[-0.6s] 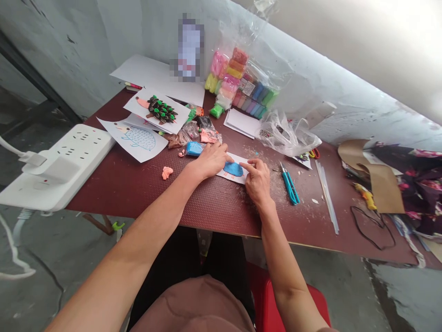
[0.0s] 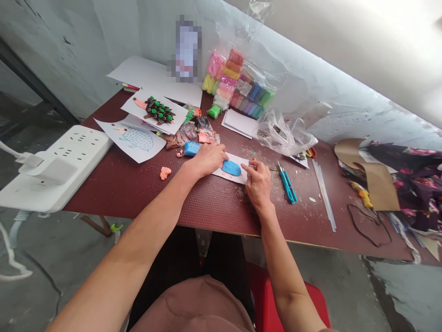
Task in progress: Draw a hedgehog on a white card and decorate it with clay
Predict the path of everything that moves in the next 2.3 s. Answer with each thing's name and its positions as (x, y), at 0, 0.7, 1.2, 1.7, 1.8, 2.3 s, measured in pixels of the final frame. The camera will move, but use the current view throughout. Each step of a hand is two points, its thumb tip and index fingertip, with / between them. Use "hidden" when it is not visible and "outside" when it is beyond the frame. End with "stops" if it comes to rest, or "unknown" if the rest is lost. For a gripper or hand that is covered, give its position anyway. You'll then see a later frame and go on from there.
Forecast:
left hand: (221, 160)/(225, 162) (219, 159)/(222, 162) (219, 159)/(222, 161) (211, 154)/(220, 155) stops
right hand: (250, 172)/(238, 166) (247, 171)/(235, 164) (250, 176)/(237, 168) (249, 179)/(236, 170) (245, 177)/(231, 168) (263, 158)/(259, 146)

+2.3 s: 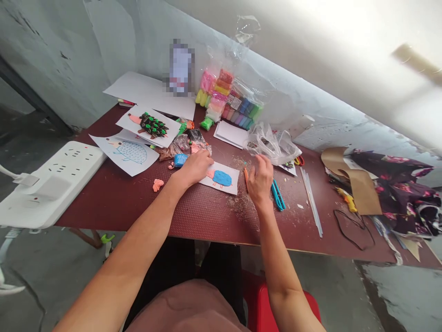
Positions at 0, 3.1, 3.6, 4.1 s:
translucent white plastic bag: (274, 146) hidden hidden (264, 152)

